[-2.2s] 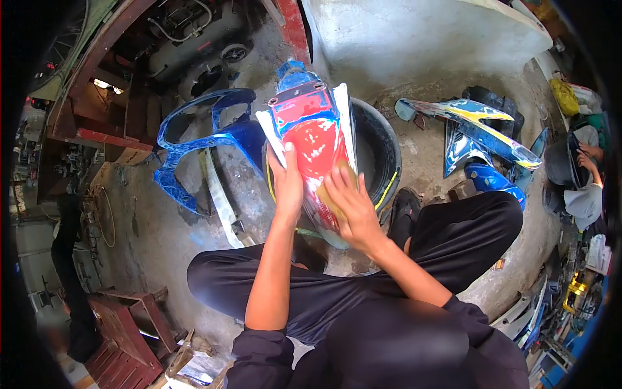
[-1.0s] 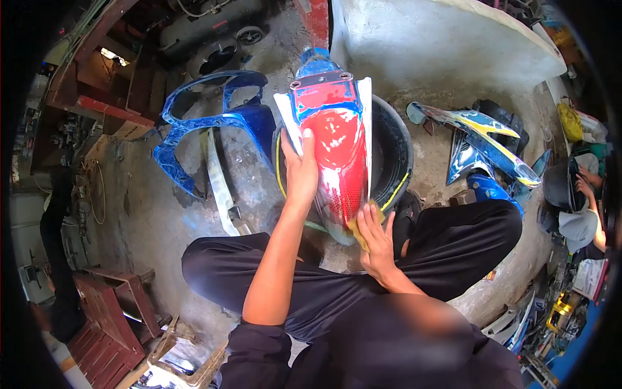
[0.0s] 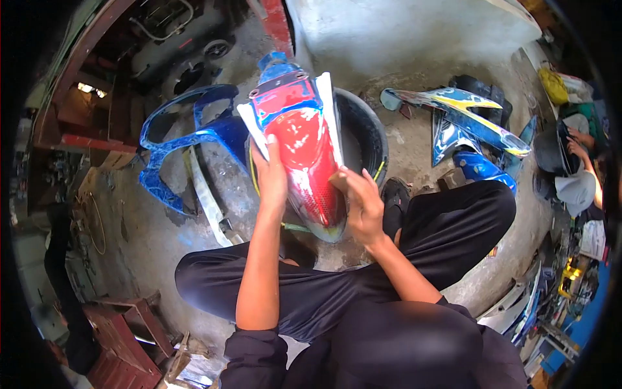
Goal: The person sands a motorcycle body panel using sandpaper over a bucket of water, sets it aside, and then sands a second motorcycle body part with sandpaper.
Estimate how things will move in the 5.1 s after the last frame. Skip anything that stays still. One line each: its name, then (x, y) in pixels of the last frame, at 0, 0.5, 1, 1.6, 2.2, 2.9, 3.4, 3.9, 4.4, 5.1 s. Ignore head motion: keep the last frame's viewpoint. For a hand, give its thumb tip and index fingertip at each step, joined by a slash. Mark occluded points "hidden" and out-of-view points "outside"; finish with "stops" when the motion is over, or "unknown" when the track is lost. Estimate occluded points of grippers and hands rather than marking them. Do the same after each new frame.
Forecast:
tan and gray sandpaper piece: (341, 182) (403, 164) (387, 165) (391, 164) (391, 166) (388, 179) (423, 148) (343, 161) (315, 180) (330, 173)
left hand: (269, 137)/(256, 135) (270, 138)/(262, 134) (268, 138)/(274, 133) (266, 140)/(273, 134) (267, 139)/(272, 133) (269, 138)/(266, 133) (269, 138)/(266, 134) (269, 138)/(258, 137) (270, 138)/(256, 139) (303, 160)/(256, 157)
right hand: (351, 191)/(346, 177) (408, 160)/(405, 165) (388, 156)/(407, 153) (364, 176)/(382, 169) (372, 171)/(391, 169) (384, 169)/(388, 170) (410, 148)/(407, 142) (335, 196)/(316, 171) (310, 213)/(299, 186) (310, 188)/(313, 153)

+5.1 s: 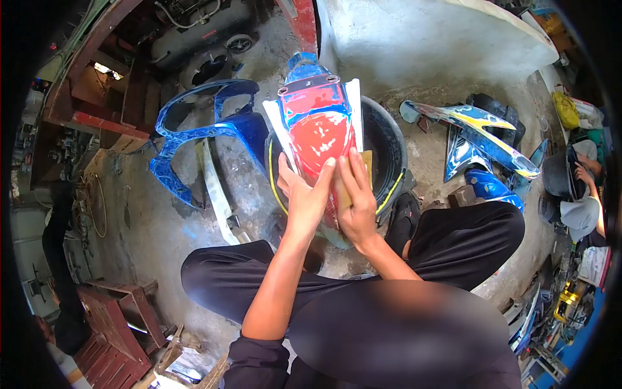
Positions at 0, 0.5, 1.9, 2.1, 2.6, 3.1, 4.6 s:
tan and gray sandpaper piece: (354, 180) (335, 202) (333, 129) (326, 153) (325, 150) (344, 106) (337, 155)
left hand: (328, 164)/(278, 156) (299, 150)/(289, 151) (292, 142)/(288, 143) (278, 143)/(303, 136) (280, 146)/(292, 143) (288, 144)/(294, 144) (309, 152)/(294, 145)
right hand: (332, 193)/(339, 158) (334, 207)/(317, 195) (333, 154)/(318, 134) (337, 164)/(318, 149) (332, 157)/(317, 143) (333, 126)/(327, 113) (343, 170)/(331, 154)

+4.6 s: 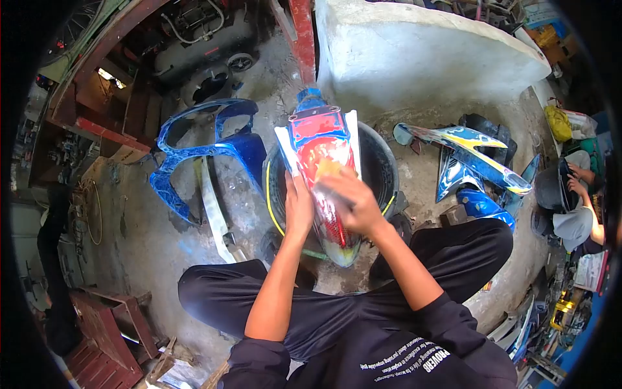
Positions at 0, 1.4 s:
tan and gray sandpaper piece: (331, 180) (349, 252)
right hand: (337, 194)/(326, 178) (353, 264)/(338, 241)

